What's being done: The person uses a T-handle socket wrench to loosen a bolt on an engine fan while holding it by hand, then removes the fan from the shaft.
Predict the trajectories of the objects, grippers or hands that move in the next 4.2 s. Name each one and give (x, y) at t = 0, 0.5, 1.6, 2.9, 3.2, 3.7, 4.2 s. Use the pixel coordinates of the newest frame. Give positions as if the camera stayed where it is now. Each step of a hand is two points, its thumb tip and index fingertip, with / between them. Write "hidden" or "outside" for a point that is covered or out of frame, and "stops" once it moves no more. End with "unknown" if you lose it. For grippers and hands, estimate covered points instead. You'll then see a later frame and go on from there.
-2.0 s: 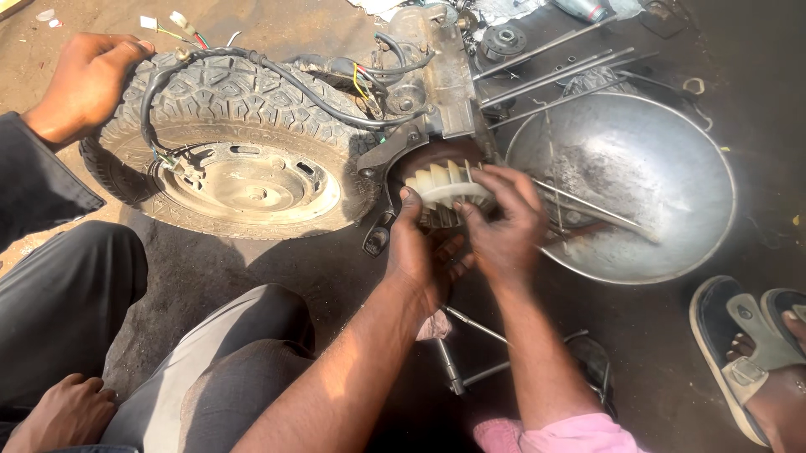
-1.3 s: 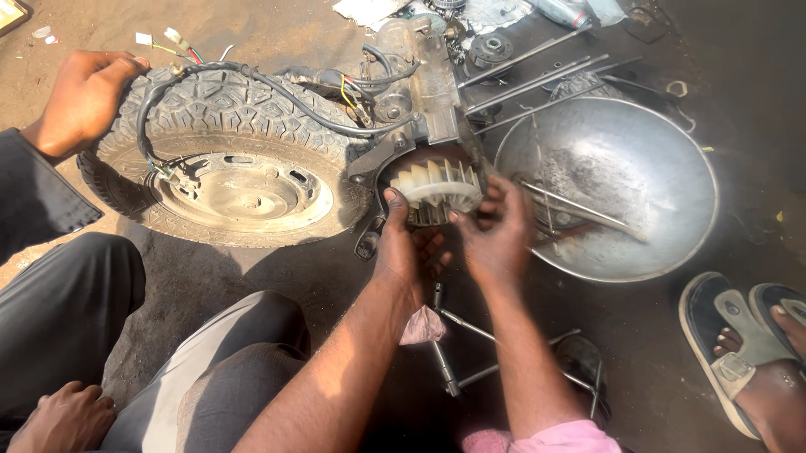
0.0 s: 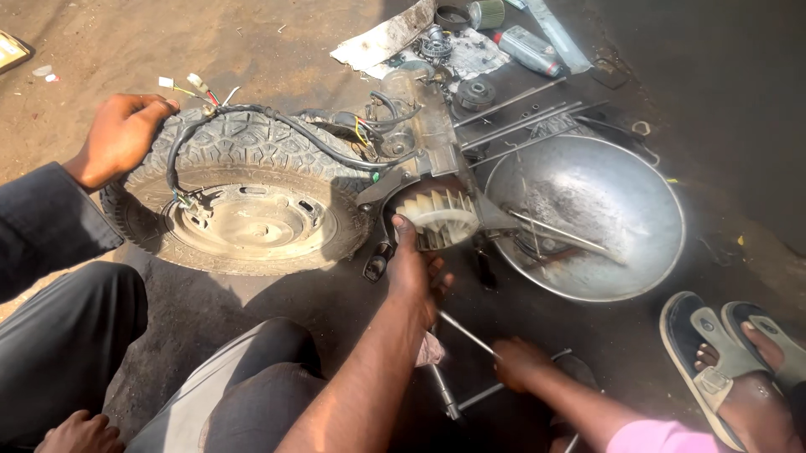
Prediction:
long steel T-handle socket wrench: (506, 362) (515, 336) (499, 334) (494, 338) (490, 334) (502, 335) (501, 339)
left hand: (397, 218)/(424, 237) (403, 212)/(431, 235) (407, 213)/(433, 231) (411, 216)/(440, 231) (408, 219)/(430, 231) stops
right hand: (500, 367)/(501, 365) (509, 348)/(506, 345) (485, 302)/(482, 297) (480, 292)/(478, 297) (484, 289)/(473, 293) (488, 277)/(478, 290) (482, 274)/(475, 283)

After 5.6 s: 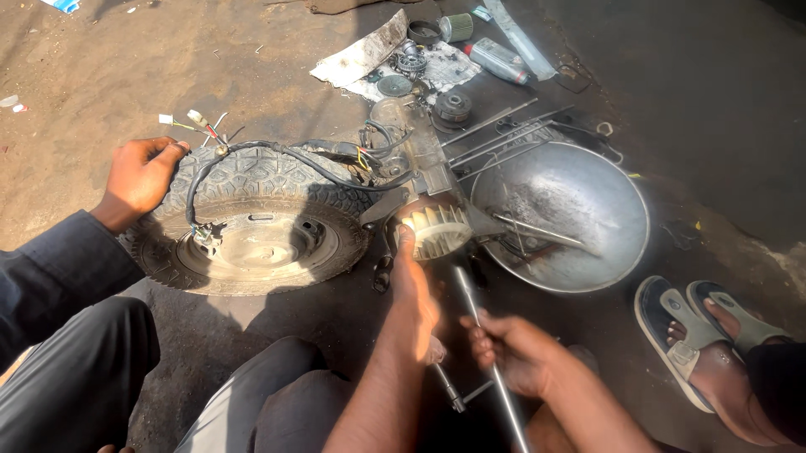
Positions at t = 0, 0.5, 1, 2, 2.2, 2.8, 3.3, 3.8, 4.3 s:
long steel T-handle socket wrench: (492, 365) (475, 357) (443, 326) (444, 339) (439, 340) (441, 339) (441, 342) (428, 328) (425, 331)
left hand: (403, 228)/(425, 238) (403, 230)/(417, 246) (432, 279)/(443, 271) (430, 268)/(437, 266) (425, 265)/(434, 266) (423, 262)/(428, 268) (416, 245)/(407, 259) (386, 219)/(419, 238) (383, 223)/(416, 239)
right hand: (483, 313)/(467, 324) (477, 421)/(463, 416) (450, 365)/(443, 357) outside (468, 450)/(475, 436) (467, 430)/(477, 414) (449, 414)/(467, 378) (447, 409)/(438, 400) (437, 413)/(427, 404)

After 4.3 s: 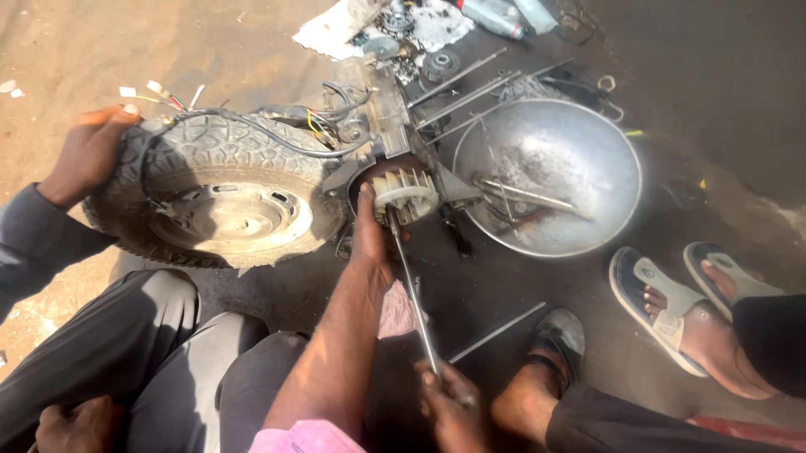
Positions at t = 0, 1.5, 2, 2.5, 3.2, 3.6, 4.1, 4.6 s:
long steel T-handle socket wrench: (414, 298) (428, 302) (428, 295) (435, 294) (425, 290) (417, 300) (423, 311) (418, 311)
left hand: (359, 189)/(401, 204) (412, 253)/(434, 262) (425, 264)/(440, 276) (428, 255)/(444, 268) (419, 254)/(437, 266) (357, 180)/(411, 208) (368, 189)/(400, 197) (360, 191)/(408, 208)

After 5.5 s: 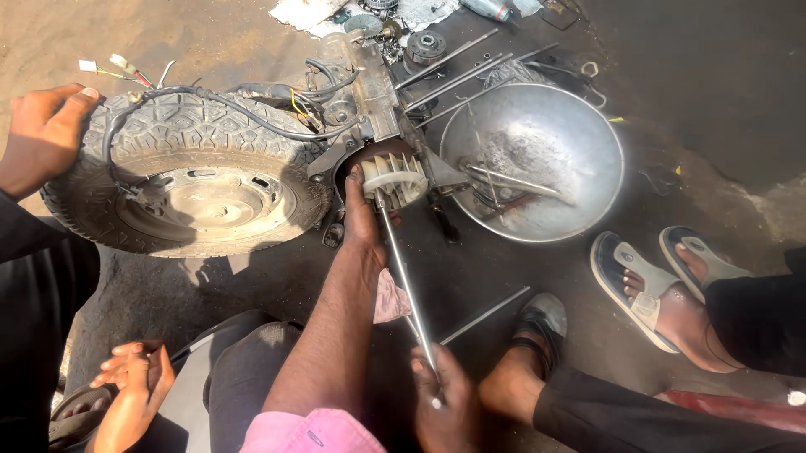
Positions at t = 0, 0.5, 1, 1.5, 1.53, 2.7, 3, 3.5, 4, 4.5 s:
long steel T-handle socket wrench: (407, 288) (409, 293) (415, 297) (420, 300) (421, 298) (411, 293) (411, 300) (438, 298) (452, 291) (452, 288)
right hand: (419, 361)/(421, 348) (421, 363)/(433, 340) (417, 371)/(427, 357) (422, 379)/(426, 369) (421, 379)/(426, 369) (418, 367)/(414, 360) (413, 381)/(416, 371) (445, 371)/(446, 361) (462, 354)/(469, 346) (470, 350)/(459, 340)

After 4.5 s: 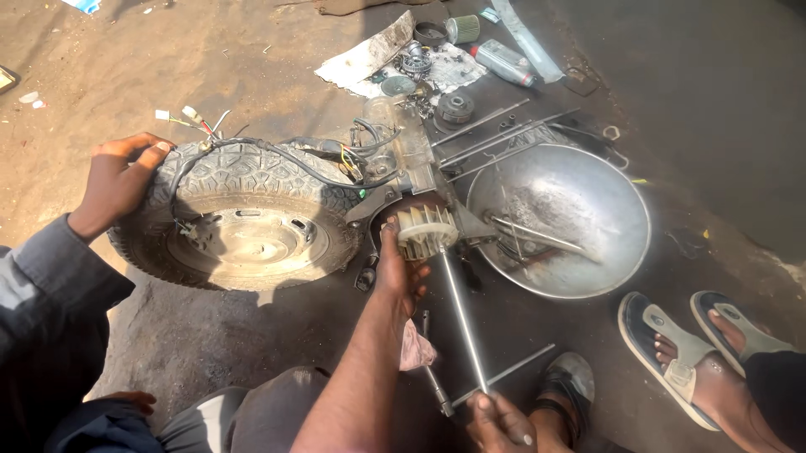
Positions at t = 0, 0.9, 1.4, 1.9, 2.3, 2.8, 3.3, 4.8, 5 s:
long steel T-handle socket wrench: (470, 337) (466, 330) (466, 326) (456, 334) (460, 344) (453, 346) stops
left hand: (387, 224)/(420, 237) (382, 221)/(413, 235) (138, 144)/(145, 145) (359, 221)/(380, 232) (378, 228)/(412, 243) (375, 230)/(407, 246) (373, 225)/(412, 241) stops
right hand: (488, 403)/(476, 391) (486, 393)/(481, 383) (497, 388)/(472, 385) (469, 431)/(460, 422) (472, 415)/(479, 401) (475, 417)/(457, 416) (458, 422)/(445, 415) (458, 418)/(453, 413) (450, 420)/(445, 418)

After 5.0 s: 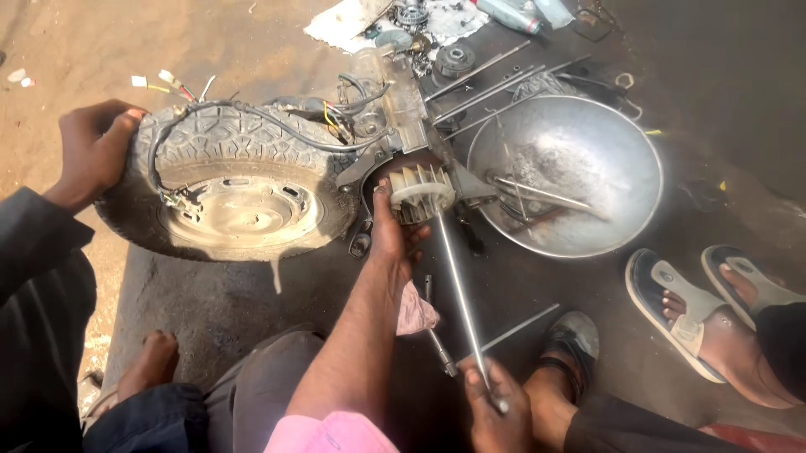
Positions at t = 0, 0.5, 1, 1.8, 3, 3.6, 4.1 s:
long steel T-handle socket wrench: (465, 305) (433, 309) (437, 309) (438, 303) (469, 304) (451, 295) (444, 302)
right hand: (467, 376)/(462, 374) (442, 377)/(450, 362) (438, 380)/(436, 382) (451, 375)/(449, 374) (491, 381)/(483, 368) (465, 365)/(465, 355) (444, 377)/(456, 364)

